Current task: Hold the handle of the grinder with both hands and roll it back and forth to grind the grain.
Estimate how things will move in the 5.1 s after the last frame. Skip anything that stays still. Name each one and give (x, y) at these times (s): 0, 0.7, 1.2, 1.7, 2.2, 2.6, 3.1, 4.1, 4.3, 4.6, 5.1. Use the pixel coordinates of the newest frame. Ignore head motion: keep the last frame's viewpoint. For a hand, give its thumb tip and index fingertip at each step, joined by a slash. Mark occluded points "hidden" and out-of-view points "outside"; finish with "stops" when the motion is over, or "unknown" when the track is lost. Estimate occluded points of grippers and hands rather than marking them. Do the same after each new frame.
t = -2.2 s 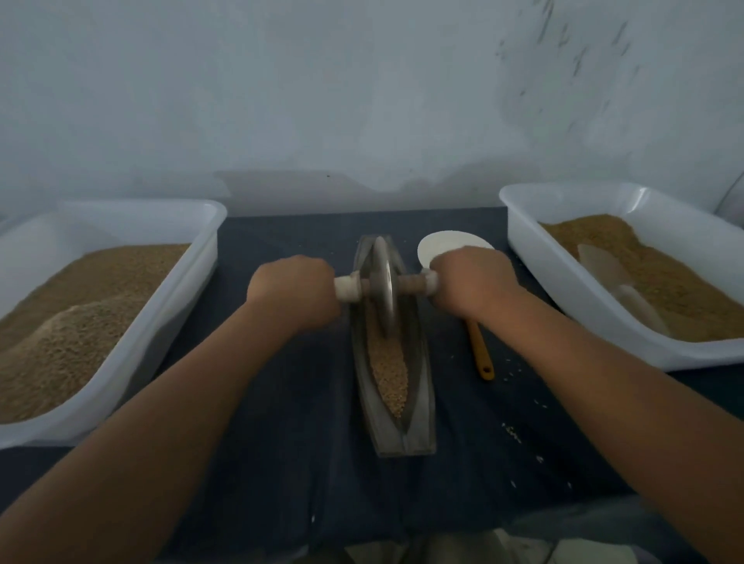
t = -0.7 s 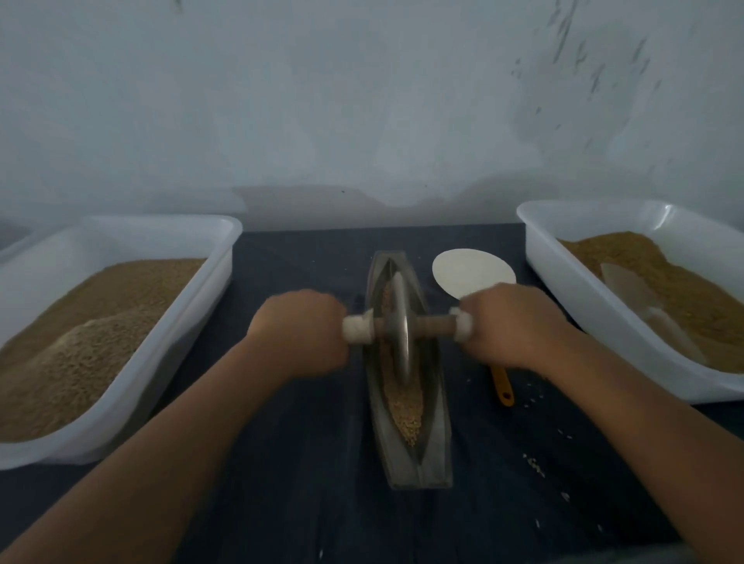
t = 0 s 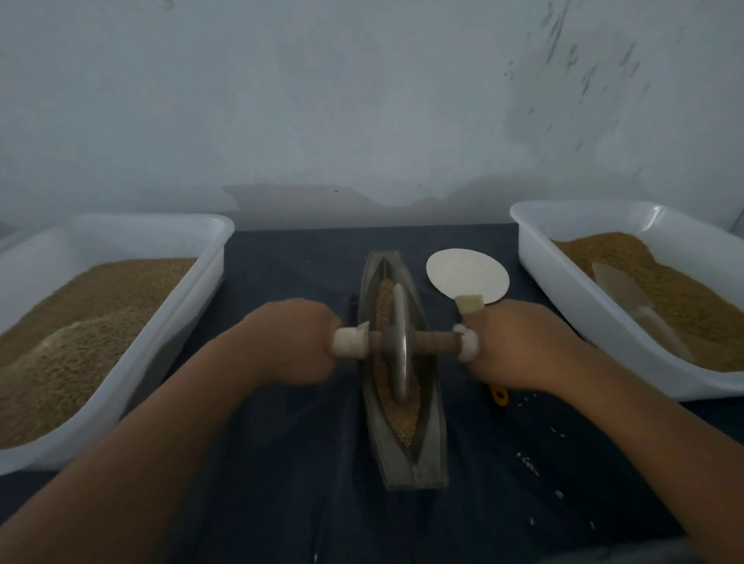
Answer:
metal grinding wheel with wooden handle: (400, 342) (405, 358) (395, 323) (398, 289) (389, 305) (397, 353) (396, 326) (388, 293) (398, 325) (395, 323) (396, 353)
left hand: (329, 357)/(319, 357) (323, 373)/(314, 365) (334, 342)/(321, 339) (342, 299)/(329, 298) (333, 324)/(319, 324) (321, 379)/(309, 373) (330, 352)/(317, 348) (336, 309)/(323, 307) (332, 346)/(321, 342) (332, 343)/(317, 339) (322, 377)/(308, 374)
right hand: (459, 345)/(480, 347) (469, 366)/(487, 365) (451, 321)/(466, 329) (446, 288)/(463, 300) (443, 294)/(462, 309) (473, 368)/(488, 366) (455, 327)/(473, 336) (446, 293)/(451, 295) (455, 331)/(472, 338) (453, 326)/(467, 332) (474, 369)/(487, 365)

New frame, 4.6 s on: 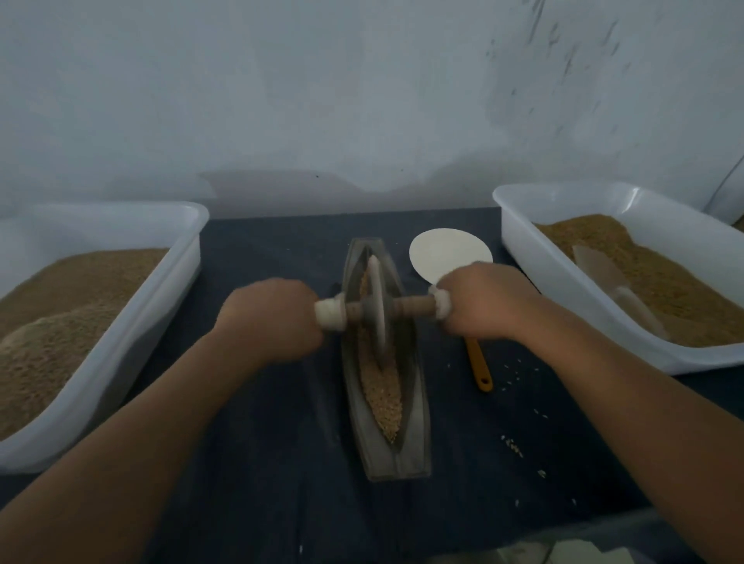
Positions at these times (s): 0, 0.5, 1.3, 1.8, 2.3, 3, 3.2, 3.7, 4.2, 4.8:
metal grinding wheel with wooden handle: (378, 309) (379, 339) (375, 277) (375, 317) (390, 341) (375, 332) (375, 273) (374, 308) (389, 339) (387, 342)
left hand: (314, 331)/(298, 327) (305, 366)/(290, 363) (316, 296)/(299, 292) (307, 339)/(291, 338) (302, 361)/(290, 357) (299, 364)/(285, 363) (322, 289)/(303, 286) (308, 334)/(293, 336) (304, 357)/(287, 356) (303, 361)/(284, 359)
right hand: (436, 311)/(451, 316) (457, 353)/(470, 348) (431, 274)/(445, 287) (435, 311)/(453, 321) (461, 369)/(467, 361) (450, 333)/(465, 335) (431, 272)/(443, 283) (429, 300)/(446, 310) (456, 361)/(466, 357) (455, 362)/(470, 359)

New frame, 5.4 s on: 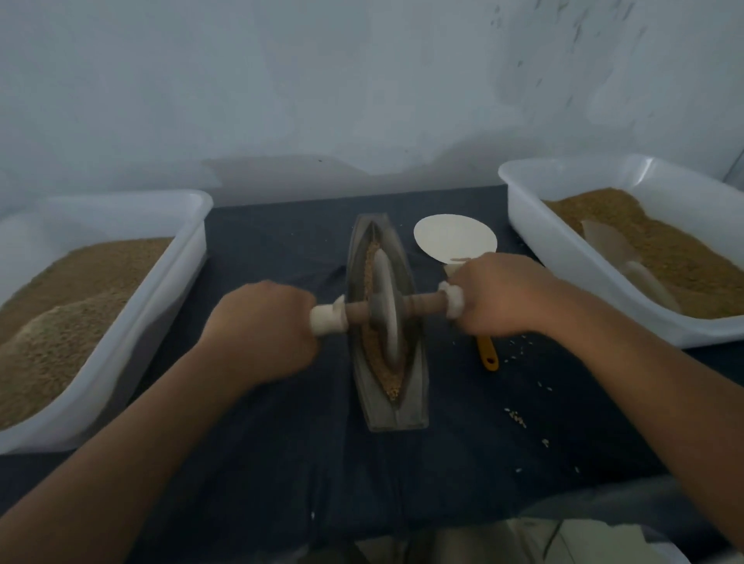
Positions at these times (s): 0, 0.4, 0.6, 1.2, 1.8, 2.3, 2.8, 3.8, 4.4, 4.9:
metal grinding wheel with wooden handle: (386, 308) (371, 248) (383, 290) (387, 277) (383, 265) (382, 262) (387, 293) (383, 293) (380, 287) (379, 255)
left hand: (308, 331)/(292, 331) (323, 271)/(307, 270) (312, 316)/(299, 317) (318, 295)/(305, 296) (318, 281)/(306, 283) (318, 276)/(303, 275) (312, 316)/(296, 315) (311, 320)/(296, 320) (308, 316)/(296, 315) (323, 270)/(303, 275)
right hand: (449, 311)/(467, 316) (428, 250)/(446, 251) (443, 288)/(459, 294) (437, 276)/(454, 287) (437, 259)/(450, 271) (435, 254)/(452, 267) (438, 292)/(456, 298) (443, 292)/(462, 297) (440, 282)/(459, 289) (437, 252)/(452, 261)

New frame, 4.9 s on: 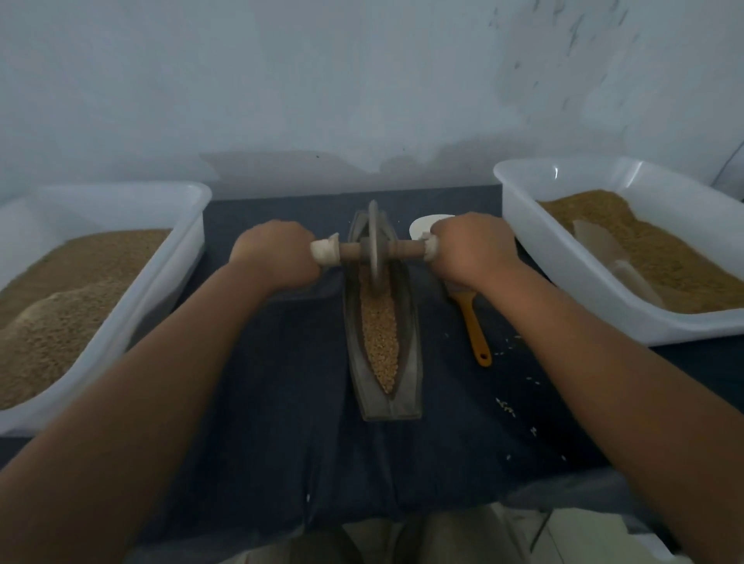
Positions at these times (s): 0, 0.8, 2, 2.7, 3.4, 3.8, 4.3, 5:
metal grinding wheel with wooden handle: (375, 249) (390, 305) (379, 301) (383, 314) (384, 305) (373, 284) (370, 251) (381, 275)
left hand: (320, 263)/(300, 268) (306, 319)/(288, 315) (302, 325)/(285, 325) (297, 339)/(279, 338) (304, 327)/(285, 327) (302, 311)/(290, 311) (321, 271)/(304, 274) (310, 298)/(296, 298)
right hand: (432, 247)/(447, 256) (450, 313)/(464, 318) (445, 304)/(464, 309) (457, 327)/(470, 324) (443, 308)/(461, 310) (437, 278)/(454, 285) (430, 250)/(445, 255) (433, 269)/(453, 281)

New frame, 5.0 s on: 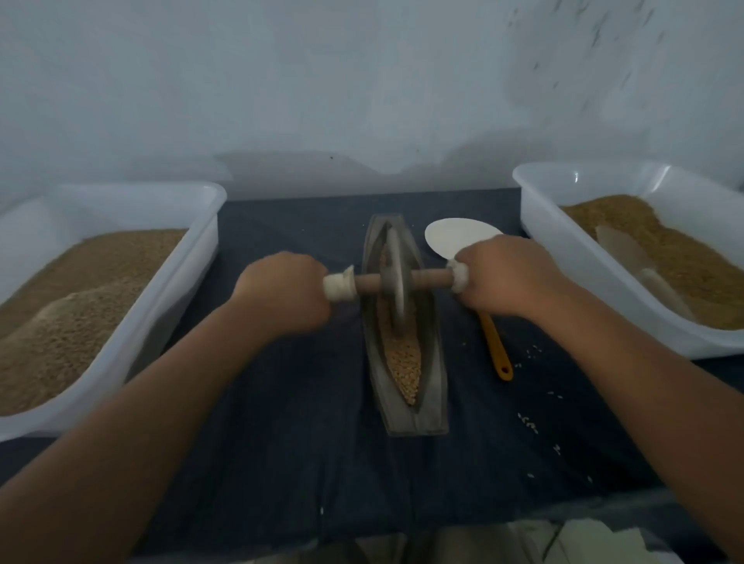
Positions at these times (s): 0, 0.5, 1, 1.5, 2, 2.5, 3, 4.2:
metal grinding wheel with wooden handle: (396, 280) (394, 254) (401, 257) (398, 288) (399, 316) (407, 308) (393, 273) (391, 272)
left hand: (324, 303)/(310, 302) (334, 269)/(316, 271) (330, 270)/(314, 266) (323, 309)/(306, 307) (314, 341)/(294, 341) (321, 324)/(300, 323) (323, 295)/(311, 295) (323, 292)/(310, 294)
right hand: (450, 276)/(469, 288) (447, 253)/(464, 263) (452, 262)/(466, 271) (451, 283)/(471, 294) (464, 313)/(488, 320) (469, 324)/(485, 326) (456, 270)/(467, 276) (456, 269)/(468, 277)

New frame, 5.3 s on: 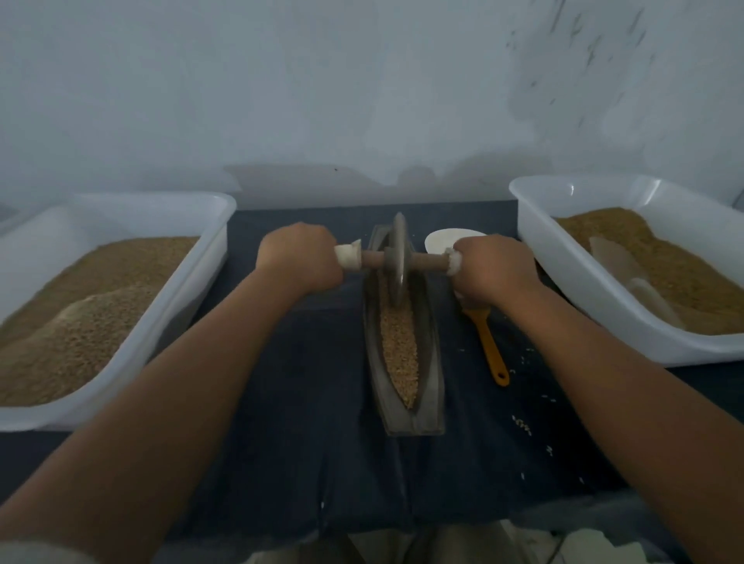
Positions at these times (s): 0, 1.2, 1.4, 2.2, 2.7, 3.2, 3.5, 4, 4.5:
metal grinding wheel with wooden handle: (399, 261) (398, 261) (399, 285) (408, 326) (390, 308) (399, 274) (401, 318) (403, 328) (406, 311)
left hand: (333, 272)/(321, 269) (334, 273)/(318, 272) (328, 304)/(317, 302) (322, 334)/(305, 332) (318, 333)/(305, 336) (336, 282)/(321, 283) (321, 335)/(302, 336) (315, 345)/(295, 344) (324, 324)/(311, 322)
right hand: (456, 272)/(462, 273) (448, 259)/(465, 272) (457, 288)/(471, 297) (472, 347)/(471, 341) (462, 303)/(481, 308) (456, 280)/(470, 290) (464, 326)/(485, 326) (479, 339)/(495, 338) (471, 320)/(488, 326)

